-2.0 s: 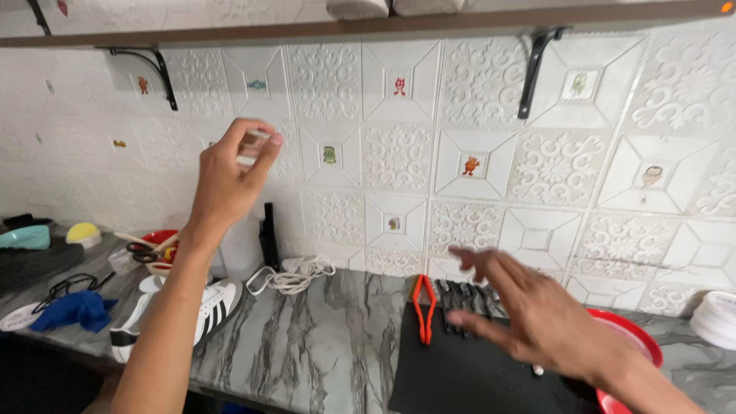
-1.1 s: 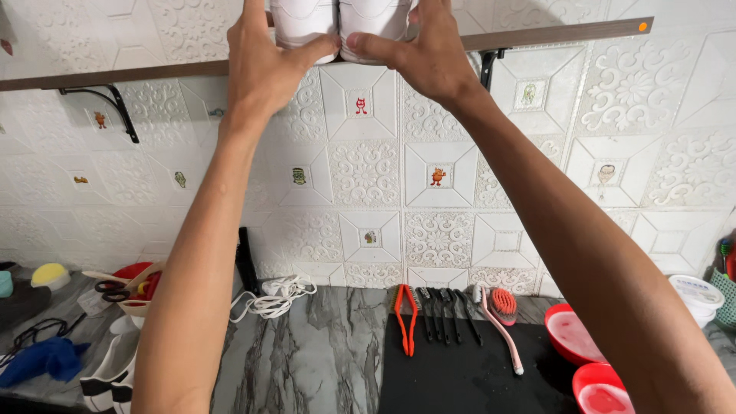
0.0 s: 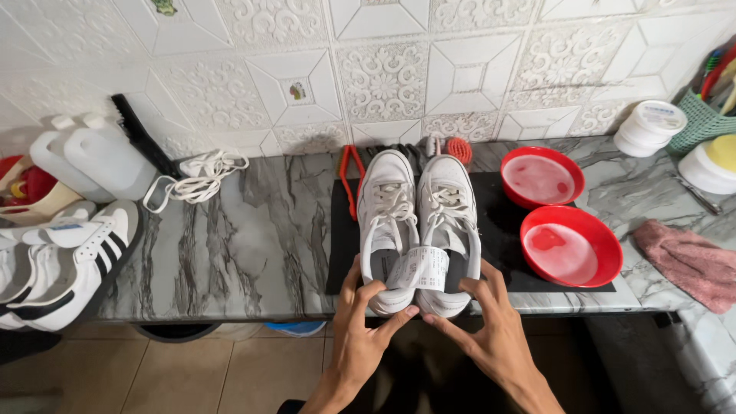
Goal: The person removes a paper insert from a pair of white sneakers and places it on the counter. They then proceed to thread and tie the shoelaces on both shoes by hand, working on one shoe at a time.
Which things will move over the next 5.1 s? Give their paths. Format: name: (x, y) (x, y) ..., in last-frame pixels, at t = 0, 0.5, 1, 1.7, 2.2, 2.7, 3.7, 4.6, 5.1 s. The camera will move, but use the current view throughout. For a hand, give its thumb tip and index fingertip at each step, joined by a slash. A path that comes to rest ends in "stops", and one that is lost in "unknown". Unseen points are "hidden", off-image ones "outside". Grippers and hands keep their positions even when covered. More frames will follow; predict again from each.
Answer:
white Reebok sneaker: (388, 224) (406, 244) (407, 251) stops
white Reebok sneaker: (447, 228) (463, 250) (467, 258) (468, 259) (468, 261) (471, 260) (461, 262) stops
printed paper slip: (420, 269) (437, 285) (436, 290) (436, 290) (436, 290) (436, 290) (451, 281) (430, 232) (432, 229)
bundle of white laces: (198, 178) (198, 178) (232, 163) (224, 149) (224, 152) (209, 147) (219, 158) stops
white shoelace: (447, 209) (464, 231) (468, 238) (471, 242) (471, 243) (472, 242) (460, 224) stops
left hand: (410, 312)/(386, 289) (424, 337)/(402, 301) (257, 175)/(220, 151) (223, 142)/(204, 125) (247, 165)/(250, 155) (226, 172)/(228, 165) (459, 290)/(441, 267) (422, 255)/(409, 254) (420, 242)/(419, 238)
right hand: (429, 322)/(456, 289) (446, 342)/(471, 302) (447, 340)/(480, 305) (447, 341)/(482, 307) (446, 345)/(480, 306) (448, 345)/(483, 308) outside/(592, 345) (453, 222)/(449, 209) (448, 217)/(457, 204)

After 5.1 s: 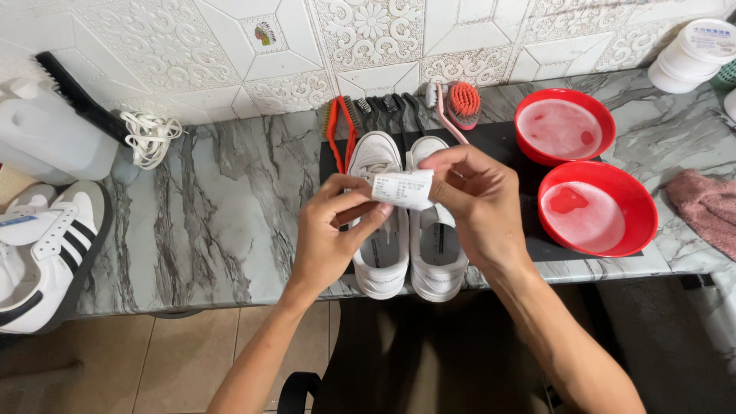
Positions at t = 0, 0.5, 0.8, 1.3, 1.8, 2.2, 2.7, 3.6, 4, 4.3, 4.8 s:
printed paper slip: (401, 190) (405, 191) (403, 187) (389, 197) (371, 200) (362, 196) (241, 138) (236, 124) (233, 122) (234, 130) (234, 130)
left hand: (387, 209)/(385, 206) (363, 194)/(386, 161) (371, 199)/(378, 146) (367, 194)/(379, 171) (358, 197)/(363, 160) (344, 193)/(354, 188) (244, 136)/(226, 122) (229, 145)/(240, 121) (229, 129)/(238, 112) (361, 180)/(376, 157) (366, 230)/(366, 177)
right hand: (415, 178)/(423, 162) (410, 199)/(420, 181) (406, 200)/(424, 159) (399, 195)/(398, 182) (383, 203)/(372, 188) (366, 187)/(359, 177) (410, 192)/(402, 181) (462, 236)/(455, 232) (465, 238)/(475, 223) (450, 238)/(474, 205) (473, 241)/(474, 206)

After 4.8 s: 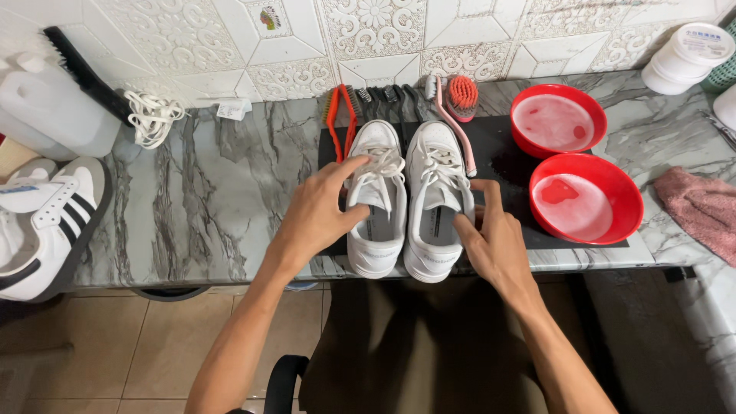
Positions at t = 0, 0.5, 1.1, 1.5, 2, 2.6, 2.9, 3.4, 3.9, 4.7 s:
white Reebok sneaker: (375, 195) (311, 205) (315, 221) stops
white Reebok sneaker: (437, 199) (441, 207) (429, 233) (429, 233) (429, 233) (429, 233) (433, 219) (429, 230) (435, 234) (437, 236)
white shoelace: (440, 169) (444, 204) (422, 192) (422, 192) (422, 192) (422, 192) (428, 180) (427, 232) (430, 239) (416, 230)
left hand: (361, 208)/(362, 157) (285, 208)/(292, 182) (340, 333)/(349, 333) (356, 301)/(345, 301) (327, 281)/(326, 279) outside outside (433, 285)/(422, 230) (412, 265)/(404, 267) (415, 255)/(420, 263)
right hand: (464, 223)/(467, 190) (474, 258)/(477, 214) (533, 310)/(536, 319) (499, 300)/(502, 323) (499, 307)/(518, 293) (497, 309)/(506, 288) (446, 241)/(465, 211) (458, 275)/(467, 239) (442, 291)/(457, 234) (440, 238)/(428, 252)

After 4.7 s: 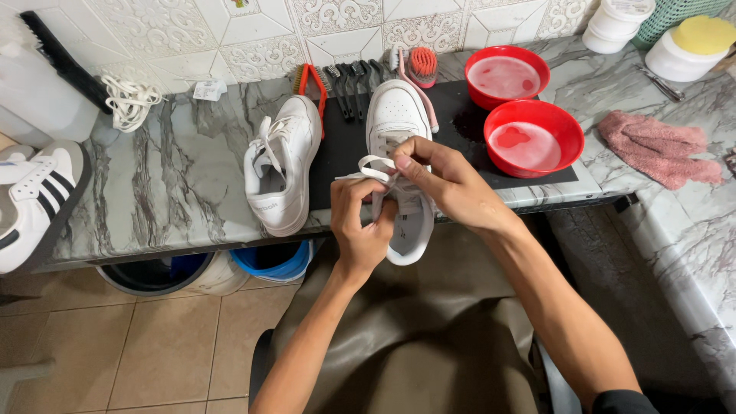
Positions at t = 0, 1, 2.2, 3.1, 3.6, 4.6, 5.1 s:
white shoelace: (382, 167) (387, 178) (406, 210) (400, 181) (407, 161) (393, 163) (394, 181)
left hand: (383, 190)/(385, 191) (383, 184)/(384, 179) (375, 203)/(375, 206) (389, 282)/(353, 281) (424, 193)/(410, 196) (421, 198)/(408, 202) (377, 202)/(385, 181)
right hand: (399, 158)/(390, 175) (376, 175)/(386, 180) (408, 235)/(439, 225) (428, 219)/(442, 184) (430, 223)/(440, 185) (425, 216)/(436, 200) (425, 212)/(434, 202)

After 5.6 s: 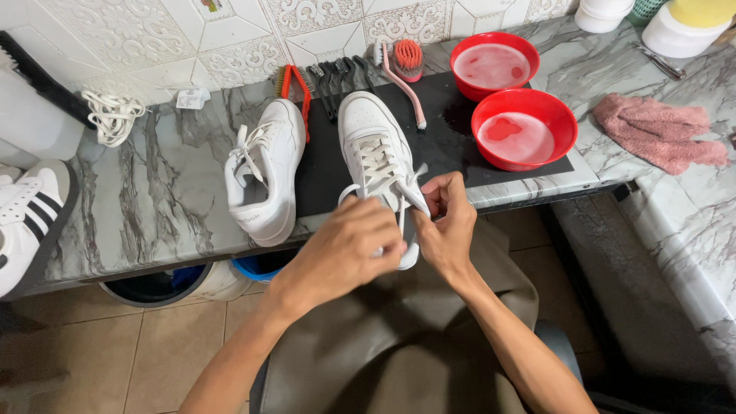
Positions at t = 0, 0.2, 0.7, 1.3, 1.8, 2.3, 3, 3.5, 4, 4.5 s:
white Reebok sneaker: (379, 173) (390, 174) (390, 169) (402, 177) (395, 173) (376, 168) (386, 175) (374, 173) (385, 169) (387, 178)
white shoelace: (378, 182) (370, 185) (388, 161) (383, 193) (378, 186) (358, 148) (379, 145) (368, 177) (387, 158) (373, 170)
left hand: (404, 239)/(383, 250) (373, 331)/(345, 328) (375, 215)/(357, 159) (355, 204)/(349, 168) (352, 201)/(344, 164) (337, 190)/(332, 152) (384, 185)/(389, 171) (324, 171)/(323, 200) (394, 194)/(388, 179) (336, 163)/(334, 158)
right hand: (416, 208)/(428, 191) (421, 204)/(431, 186) (424, 210)/(386, 179) (392, 281)/(411, 272) (406, 319)/(438, 301) (461, 314)/(509, 317) (407, 204)/(421, 177) (426, 212)/(439, 187) (420, 209)/(425, 212) (424, 205)/(430, 211)

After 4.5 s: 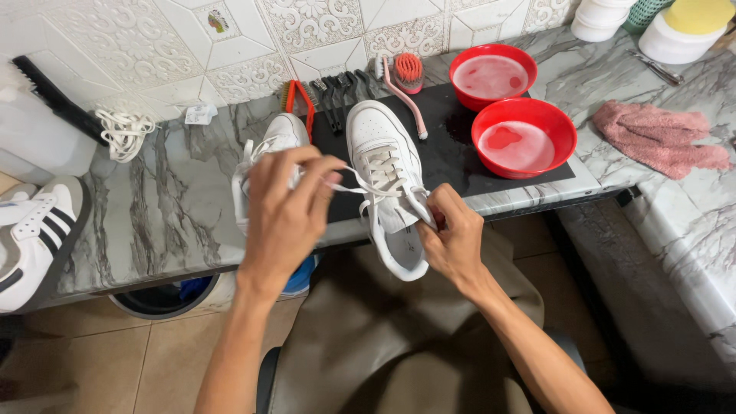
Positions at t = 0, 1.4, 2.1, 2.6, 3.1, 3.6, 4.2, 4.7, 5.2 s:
white Reebok sneaker: (389, 187) (393, 177) (411, 191) (403, 183) (400, 175) (385, 169) (392, 195) (381, 184) (402, 195)
white shoelace: (374, 181) (390, 165) (387, 208) (388, 207) (394, 197) (384, 172) (385, 178) (367, 182) (358, 185)
left hand: (338, 175)/(336, 170) (387, 219)/(350, 155) (371, 205)/(340, 183) (366, 186)/(338, 167) (366, 185)/(332, 163) (352, 190)/(347, 156) (379, 198)/(368, 193) (335, 189)/(324, 192) (299, 148)/(305, 145)
right hand: (426, 214)/(431, 219) (429, 213)/(392, 183) (435, 283)/(463, 285) (491, 336)/(508, 307) (513, 312)/(560, 304) (506, 265)/(540, 264) (427, 204)/(438, 191) (423, 198)/(439, 210) (435, 200)/(450, 216)

